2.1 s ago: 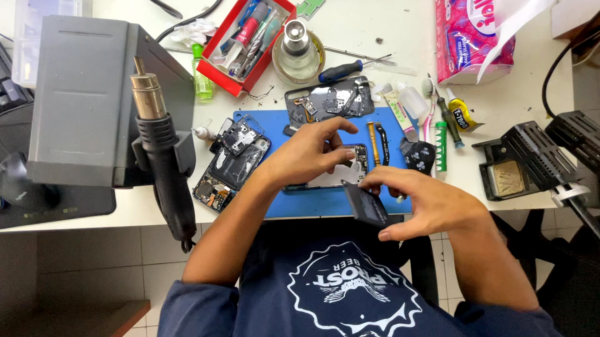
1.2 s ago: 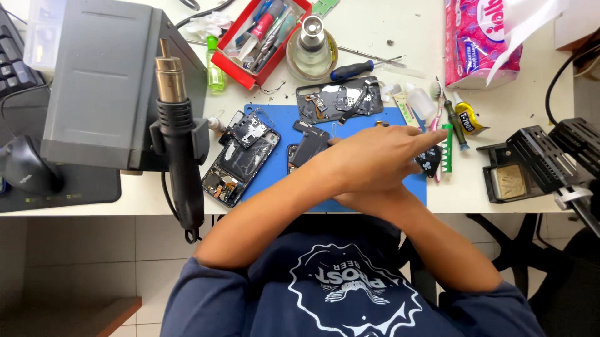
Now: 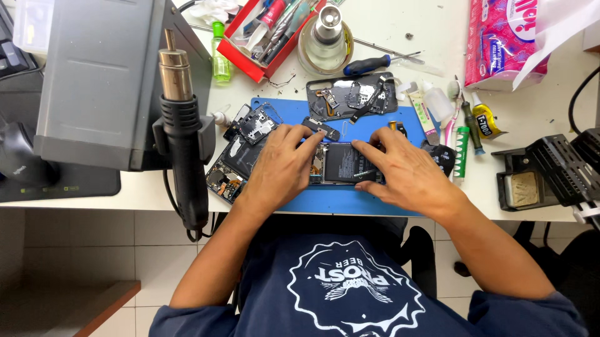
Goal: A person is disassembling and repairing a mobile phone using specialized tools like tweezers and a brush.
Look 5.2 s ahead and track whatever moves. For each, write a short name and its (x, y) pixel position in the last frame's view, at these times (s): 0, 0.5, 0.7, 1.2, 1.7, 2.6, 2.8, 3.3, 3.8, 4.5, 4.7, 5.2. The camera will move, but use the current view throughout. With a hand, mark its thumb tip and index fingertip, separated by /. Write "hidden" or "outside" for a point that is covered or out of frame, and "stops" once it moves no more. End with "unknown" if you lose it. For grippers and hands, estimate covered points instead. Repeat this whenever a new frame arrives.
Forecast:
black phone battery: (350, 162) (349, 163) (348, 162) (348, 162) (328, 168) stops
thin metal hand tool with green end: (366, 174) (363, 173) (362, 173) (362, 174) (380, 171) (344, 185) (344, 186) (342, 186) stops
left hand: (311, 150)/(323, 136) (311, 146)/(323, 132) (311, 146)/(322, 132) (324, 165)/(325, 132) (322, 166)/(325, 132) (312, 156)/(316, 149) (309, 159)/(316, 153) (320, 172)/(322, 158) (320, 171)/(321, 156) stops
right hand: (358, 187)/(357, 146) (356, 186)/(353, 145) (357, 186)/(352, 145) (357, 187)/(352, 143) (374, 177)/(368, 137) (335, 172)/(329, 154) (334, 173)/(328, 152) (334, 172)/(326, 150) stops

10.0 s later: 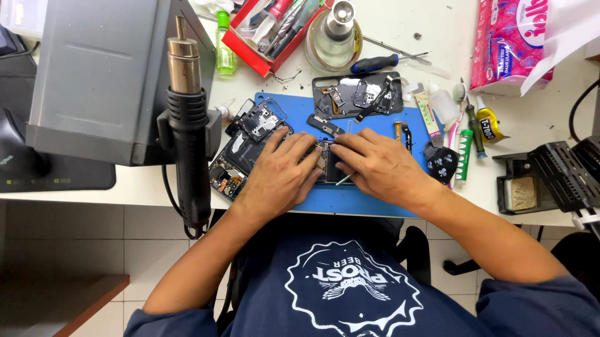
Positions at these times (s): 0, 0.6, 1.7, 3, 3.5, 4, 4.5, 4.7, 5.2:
thin metal hand tool with green end: (346, 179) (343, 170) (333, 164) (333, 169) (464, 140) (364, 197) (349, 201) (349, 199) (340, 201)
left hand: (322, 170)/(320, 150) (321, 170)/(320, 150) (320, 168)/(321, 151) (320, 167)/(322, 151) (319, 167)/(319, 152) (319, 166)/(322, 156) (317, 175)/(324, 169) stops
right hand: (336, 164)/(333, 145) (339, 149)/(340, 146) (330, 150)/(340, 149) (335, 153)/(339, 149) (433, 111)/(420, 106) (352, 171)/(348, 169) (334, 185)/(334, 172) stops

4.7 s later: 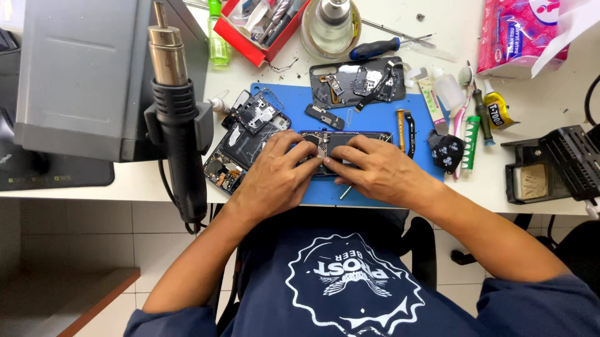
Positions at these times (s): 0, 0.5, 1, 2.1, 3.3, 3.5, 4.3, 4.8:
thin metal hand tool with green end: (348, 192) (339, 194) (341, 193) (350, 191) (345, 192) (345, 192) (339, 191) (335, 190)

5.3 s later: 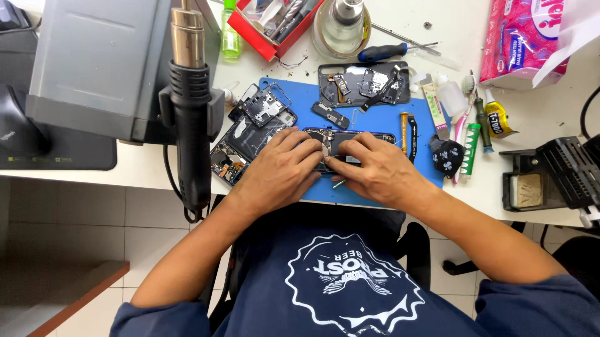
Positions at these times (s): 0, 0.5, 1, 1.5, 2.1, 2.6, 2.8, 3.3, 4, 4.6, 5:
thin metal hand tool with green end: (340, 183) (341, 183) (359, 177) (366, 128) (368, 122) (371, 132) (381, 152) (401, 163) (431, 125) (438, 127) (434, 128)
black flex ribbon cable: (385, 89) (385, 89) (385, 89) (392, 82) (388, 82) (384, 95) (384, 106) (366, 109) (376, 114) stops
left hand: (321, 173)/(318, 158) (319, 173)/(321, 159) (322, 177)/(323, 158) (353, 149)/(355, 136) (352, 128)/(357, 113) (337, 109)/(343, 92) (348, 102)/(352, 84) (349, 94)/(356, 94) (343, 110)/(348, 94) (346, 122)/(347, 105) (342, 120)/(347, 105)
right hand: (330, 175)/(329, 160) (331, 177)/(331, 160) (350, 163)/(352, 144) (379, 116)/(370, 94) (388, 109)/(376, 103) (393, 111)/(371, 104) (402, 116)/(372, 114) (391, 124)/(371, 119) (394, 117)/(387, 118) (403, 116)/(394, 115) (401, 119)/(395, 116)

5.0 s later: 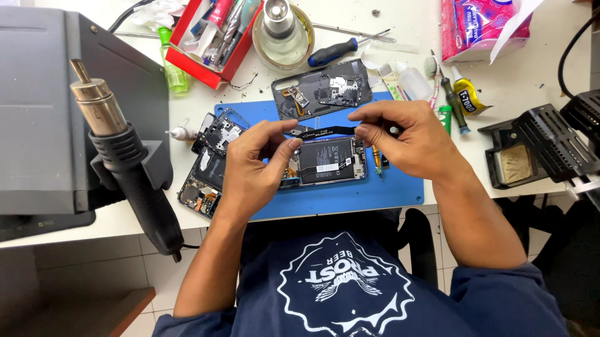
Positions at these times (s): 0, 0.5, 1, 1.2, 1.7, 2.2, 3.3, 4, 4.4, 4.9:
black phone battery: (326, 161) (326, 161) (326, 161) (339, 161) (344, 160) (287, 138) (400, 132) (326, 123) (317, 132) (311, 147)
open phone with blue frame: (316, 162) (316, 162) (316, 162) (318, 160) (323, 161) (288, 149) (386, 142) (326, 139) (318, 147) (311, 160)
thin metal hand tool with green end: (392, 129) (390, 129) (403, 123) (402, 126) (421, 123) (364, 153) hidden (364, 142) stops
black flex ribbon cable: (329, 131) (327, 131) (345, 123) (363, 119) (375, 113) (335, 150) (315, 149) hidden hidden hidden
pink and white toothbrush: (435, 94) (435, 94) (435, 94) (435, 94) (435, 94) (435, 94) (469, 87) (412, 45) (353, 54) (340, 82)
left hand: (296, 139)/(298, 123) (292, 137)/(296, 124) (326, 168)/(310, 144) (337, 190)/(338, 145) (341, 182)/(340, 129) (313, 137)/(270, 91) (393, 106)/(387, 91) (315, 101)/(320, 81) (307, 108)/(313, 89) (301, 121)/(308, 101)
right hand: (357, 125)/(350, 124) (356, 124)/(349, 125) (380, 117)/(369, 113) (383, 118)/(373, 113) (404, 114)/(389, 107) (365, 149)/(346, 136) (431, 108)/(437, 116) (403, 85)/(406, 84) (368, 89)/(367, 85) (355, 103)/(352, 103)

